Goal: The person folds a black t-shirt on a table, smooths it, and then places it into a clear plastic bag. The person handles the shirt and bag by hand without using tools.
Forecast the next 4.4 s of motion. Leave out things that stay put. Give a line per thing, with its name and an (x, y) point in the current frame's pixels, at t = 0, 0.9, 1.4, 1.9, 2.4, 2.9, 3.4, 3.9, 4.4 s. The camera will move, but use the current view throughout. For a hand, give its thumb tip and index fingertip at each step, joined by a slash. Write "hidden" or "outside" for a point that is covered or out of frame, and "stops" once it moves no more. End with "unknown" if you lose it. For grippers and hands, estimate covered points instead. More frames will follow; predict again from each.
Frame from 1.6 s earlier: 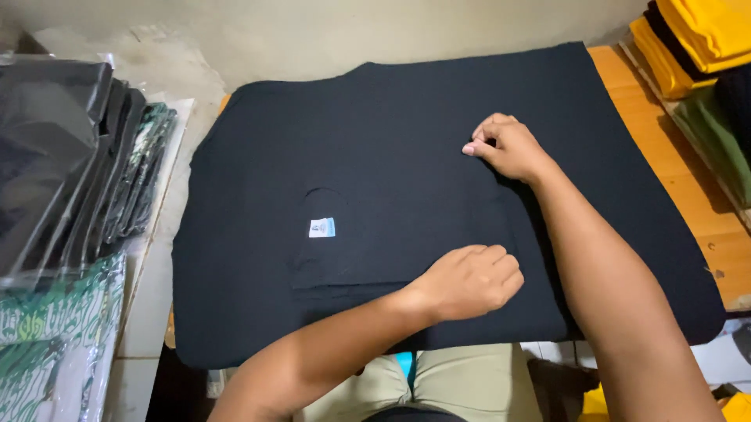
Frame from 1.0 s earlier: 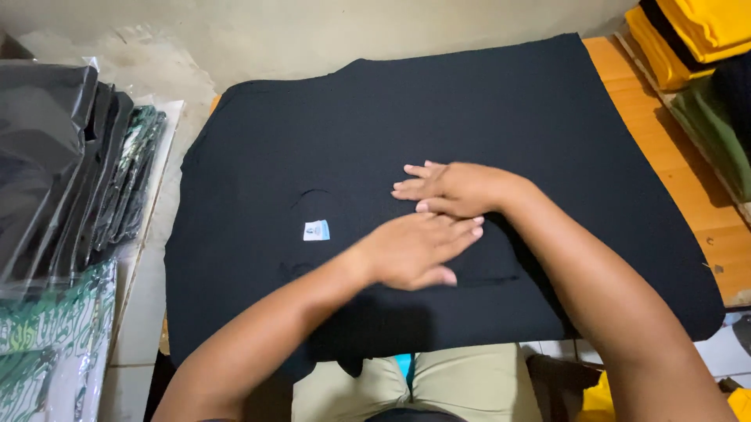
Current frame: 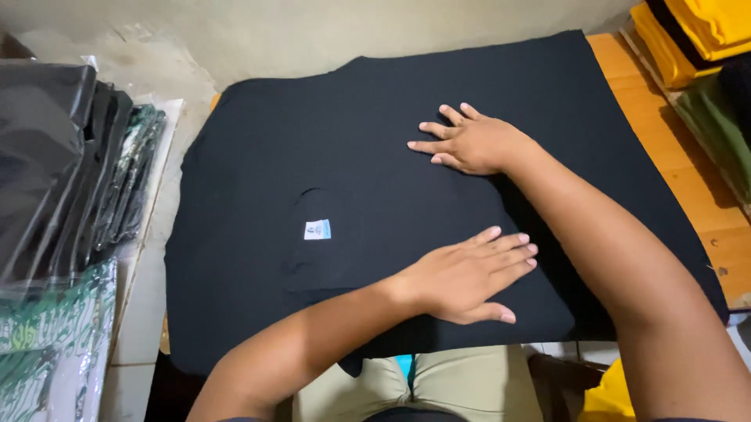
clear plastic bag: hidden hidden hidden hidden hidden hidden (673, 12) (445, 111) (387, 163)
left hand: (513, 321)/(531, 263) (393, 319)/(412, 273) (357, 328)/(366, 296) (333, 307)/(335, 271) (481, 154)/(472, 111) (506, 176)/(495, 146) (496, 150)/(485, 127) (334, 98)/(399, 88) (339, 111)/(332, 86)
right hand: (433, 159)/(415, 146) (330, 174)/(310, 157) (319, 171)/(305, 157) (427, 239)/(420, 180) (496, 144)/(498, 134) (717, 22)/outside (601, 50)/(641, 11) (529, 99)/(538, 91) (494, 104)/(503, 79)

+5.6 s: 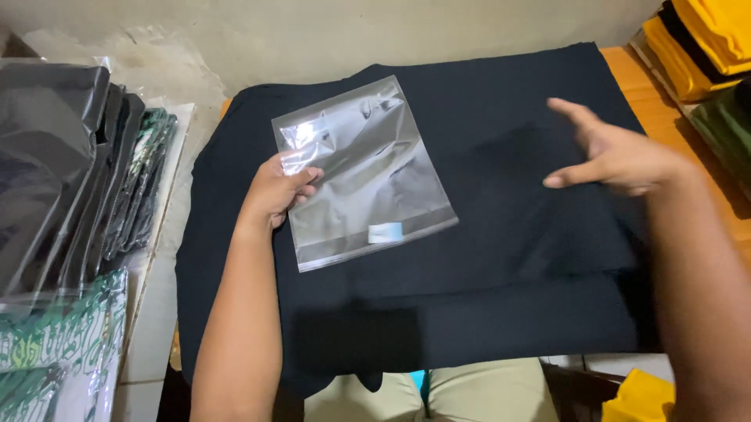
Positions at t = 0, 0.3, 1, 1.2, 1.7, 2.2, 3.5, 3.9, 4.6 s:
folded black t-shirt: (469, 220) (544, 216) (525, 220) stops
clear plastic bag: (364, 173) (362, 175) (340, 149) (350, 137) (348, 114) (397, 112) (359, 160) (364, 178) (364, 167)
left hand: (315, 170)/(309, 156) (318, 170)/(310, 154) (297, 161)/(285, 151) (295, 143)/(307, 140) (392, 185)/(378, 150) (339, 148)/(320, 143) (273, 154)/(276, 150) (278, 176)/(268, 167) (251, 157)/(263, 174)
right hand: (550, 184)/(547, 103) (615, 188)/(638, 113) (369, 189)/(366, 175) (394, 161)/(388, 168) (401, 150)/(412, 150) (428, 136)/(424, 109) (447, 133)/(431, 112) (443, 151)/(428, 143) (448, 139)/(433, 142)

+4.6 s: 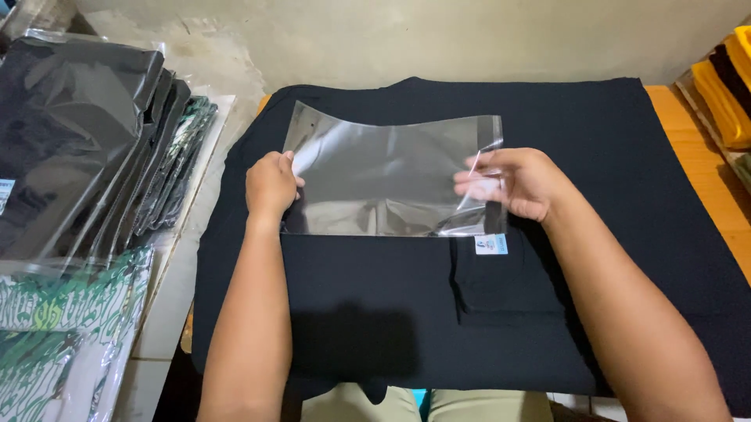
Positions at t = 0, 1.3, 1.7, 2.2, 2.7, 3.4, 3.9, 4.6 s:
clear plastic bag: (394, 178) (434, 219) (446, 186) (427, 209) (432, 250) (425, 243) stops
left hand: (285, 155)/(294, 173) (327, 177)/(347, 181) (264, 170)/(320, 108) (309, 216)/(325, 109) (271, 156)/(322, 128) (289, 148)/(329, 140) (298, 148)/(329, 134) (269, 159)/(327, 126)
right hand: (484, 160)/(467, 161) (422, 247)/(397, 223) (422, 212)/(422, 143) (405, 240)/(376, 210) (364, 243)/(350, 201) (341, 202)/(311, 175) (348, 209)/(353, 133) (341, 203)/(329, 147)

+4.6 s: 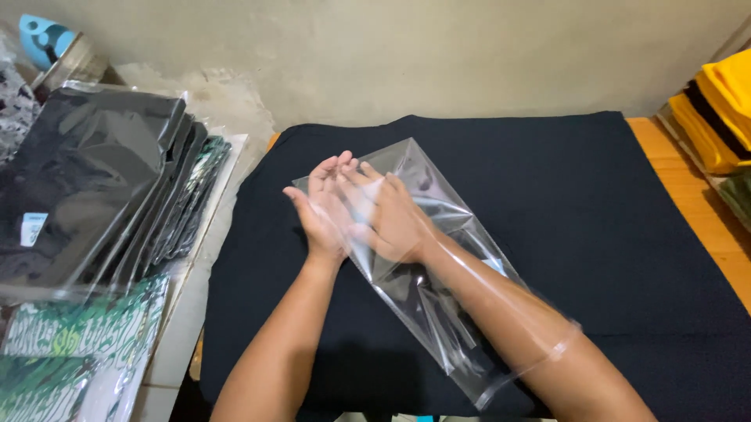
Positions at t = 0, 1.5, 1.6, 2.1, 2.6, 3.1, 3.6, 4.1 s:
clear plastic bag: (432, 264) (439, 255) (439, 255) (441, 252) (442, 252) (439, 257) stops
left hand: (281, 190)/(334, 159) (284, 180)/(316, 167) (283, 180)/(314, 167) (285, 182)/(323, 166) (297, 186)/(317, 156) (294, 183)/(317, 161) stops
right hand: (347, 230)/(336, 179) (348, 245)/(376, 155) (344, 244)/(374, 157) (346, 232)/(317, 201) (347, 235)/(317, 195) (348, 236)/(320, 192) (341, 231)/(314, 189) (345, 233)/(324, 191)

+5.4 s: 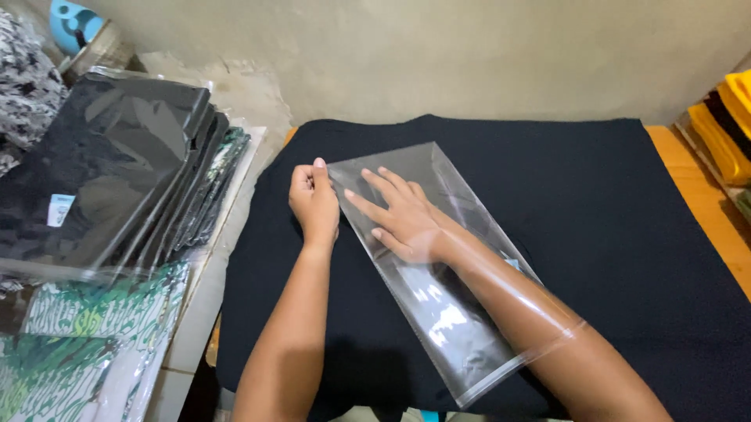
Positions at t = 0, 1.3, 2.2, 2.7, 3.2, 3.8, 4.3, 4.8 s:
folded black t-shirt: (573, 279) (573, 279) (573, 279) (579, 282) (584, 283) (580, 278) (526, 261) (514, 222)
clear plastic bag: (446, 260) (372, 186) (374, 196) stops
left hand: (316, 162)/(324, 178) (382, 249)/(418, 212) (558, 230)/(544, 203) (565, 236)/(538, 205) (557, 230)/(524, 210) (564, 241)/(560, 231) (492, 232)/(502, 204) (494, 235)/(477, 225)
right hand: (375, 230)/(348, 197) (375, 277)/(377, 245) (666, 363)/(720, 340) (688, 329)/outside (670, 328)/(739, 295) (582, 315)/(644, 278) (582, 259)/(588, 192) (561, 220)/(547, 179)

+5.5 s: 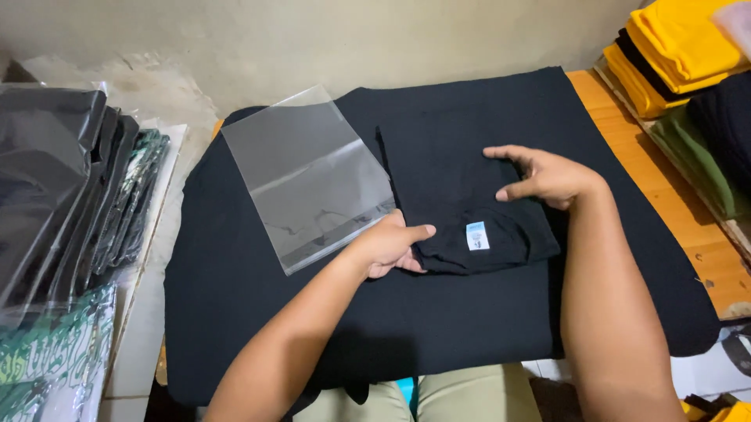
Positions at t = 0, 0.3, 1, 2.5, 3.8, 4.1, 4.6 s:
folded black t-shirt: (461, 193) (466, 191) (470, 185) (478, 199) (434, 242) stops
clear plastic bag: (310, 179) (310, 179) (310, 179) (309, 169) (296, 164) (297, 164) (303, 166)
left hand: (436, 228)/(423, 221) (450, 222)/(422, 191) (443, 199)/(437, 195) (348, 216)/(352, 207) (313, 205)/(327, 205) (333, 214)/(324, 194) (333, 212)/(343, 219)
right hand: (499, 197)/(485, 149) (491, 197)/(473, 155) (496, 174)/(486, 147) (470, 190)/(477, 172) (457, 223)/(425, 231) (462, 227)/(422, 233) (456, 232)/(426, 236)

